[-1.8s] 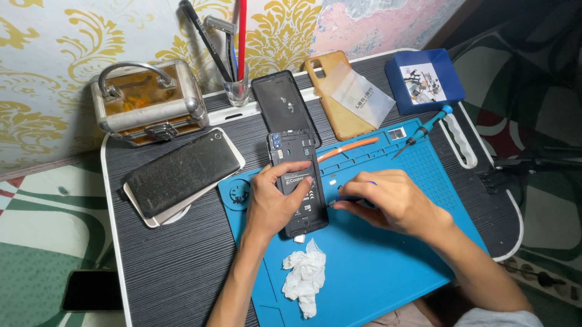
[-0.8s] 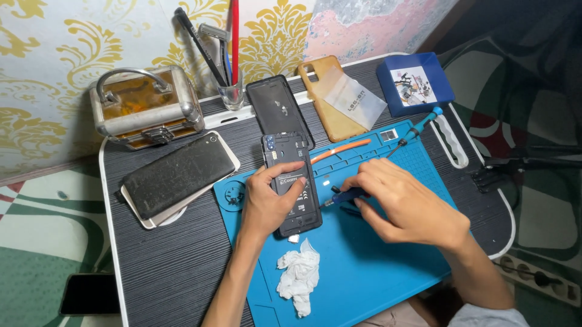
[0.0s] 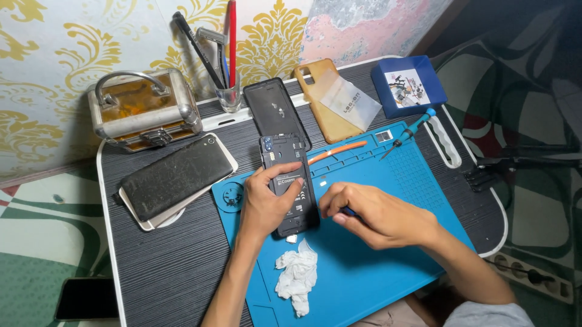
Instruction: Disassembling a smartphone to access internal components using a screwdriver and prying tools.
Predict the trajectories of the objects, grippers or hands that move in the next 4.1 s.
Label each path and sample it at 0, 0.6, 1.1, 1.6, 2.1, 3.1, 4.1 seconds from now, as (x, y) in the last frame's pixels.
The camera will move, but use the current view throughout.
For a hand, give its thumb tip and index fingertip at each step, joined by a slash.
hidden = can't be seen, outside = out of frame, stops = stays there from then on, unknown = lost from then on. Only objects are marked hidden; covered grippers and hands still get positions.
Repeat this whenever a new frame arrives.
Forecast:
dark blue screwdriver: (348, 212) (346, 197) (343, 200) (333, 208) (337, 205) (325, 215) (331, 208)
left hand: (300, 181)/(301, 164) (300, 179)/(303, 162) (300, 180)/(301, 163) (300, 179)/(284, 139) (300, 187)/(246, 139) (296, 183)/(248, 137) (300, 179)/(250, 133)
right hand: (334, 214)/(332, 216) (331, 207)/(335, 200) (346, 204)/(347, 202) (356, 212)/(339, 207) (339, 210)/(357, 205) (348, 214)/(342, 212) (349, 213)/(333, 192)

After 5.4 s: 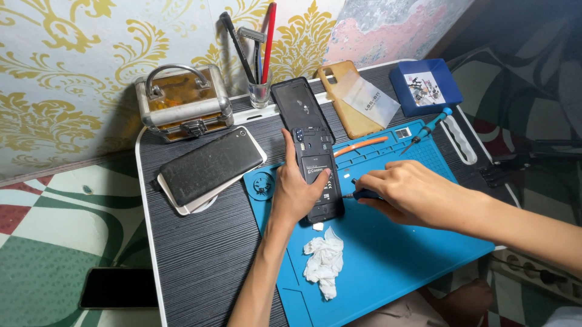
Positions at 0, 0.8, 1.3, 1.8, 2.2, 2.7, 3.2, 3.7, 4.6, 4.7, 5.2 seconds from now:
opened black smartphone: (316, 175) (317, 174) (309, 173) (298, 167) (299, 167) (284, 163) (272, 166) (264, 168) (264, 165) (264, 166) (290, 173)
dark blue screwdriver: (365, 193) (413, 165) (411, 175) (409, 185) stops
black phone back cover: (302, 109) (302, 109) (302, 109) (303, 108) (321, 113) (336, 114) (356, 165) (348, 179) (394, 132) (389, 126) (323, 118)
left hand: (322, 176)/(277, 132) (326, 168)/(286, 124) (300, 153)/(276, 127) (279, 153)/(263, 134) (281, 156)/(265, 138) (261, 150)/(244, 131) (251, 153)/(246, 132) (244, 154)/(243, 136) (242, 153)/(237, 135) (244, 153)/(238, 135) (281, 159)/(265, 126)
right hand: (363, 197)/(366, 196) (414, 173)/(407, 161) (352, 139)/(360, 140) (327, 115)/(329, 114) (345, 110)/(345, 110) (358, 109)/(356, 108) (383, 159)/(373, 145) (377, 177)/(366, 175) (426, 141)/(435, 141) (420, 130)/(430, 125) (344, 107)/(344, 100)

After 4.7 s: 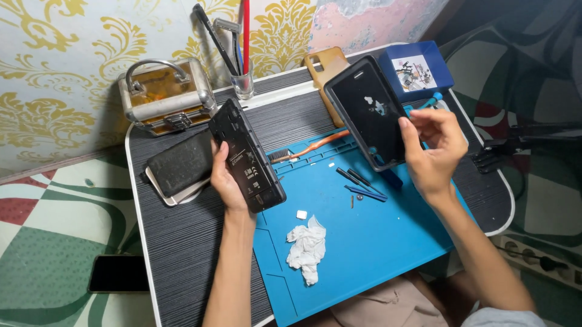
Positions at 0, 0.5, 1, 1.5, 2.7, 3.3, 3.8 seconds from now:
opened black smartphone: (248, 156) (272, 163) (282, 173) (261, 165) (254, 166) (260, 167) (262, 166)
black phone back cover: (370, 114) (310, 107) (301, 109) stops
left hand: (227, 145)/(221, 126) (261, 149)/(246, 117) (257, 144)/(260, 125) (209, 150)/(231, 123) (198, 161)/(248, 139) (205, 151)/(254, 133) (206, 148)/(255, 130)
right hand: (403, 116)/(414, 111) (332, 95)/(332, 88) (328, 108)/(328, 97) (329, 138)/(325, 135) (325, 133)/(322, 133) (347, 105)/(349, 96) (341, 115)/(338, 114)

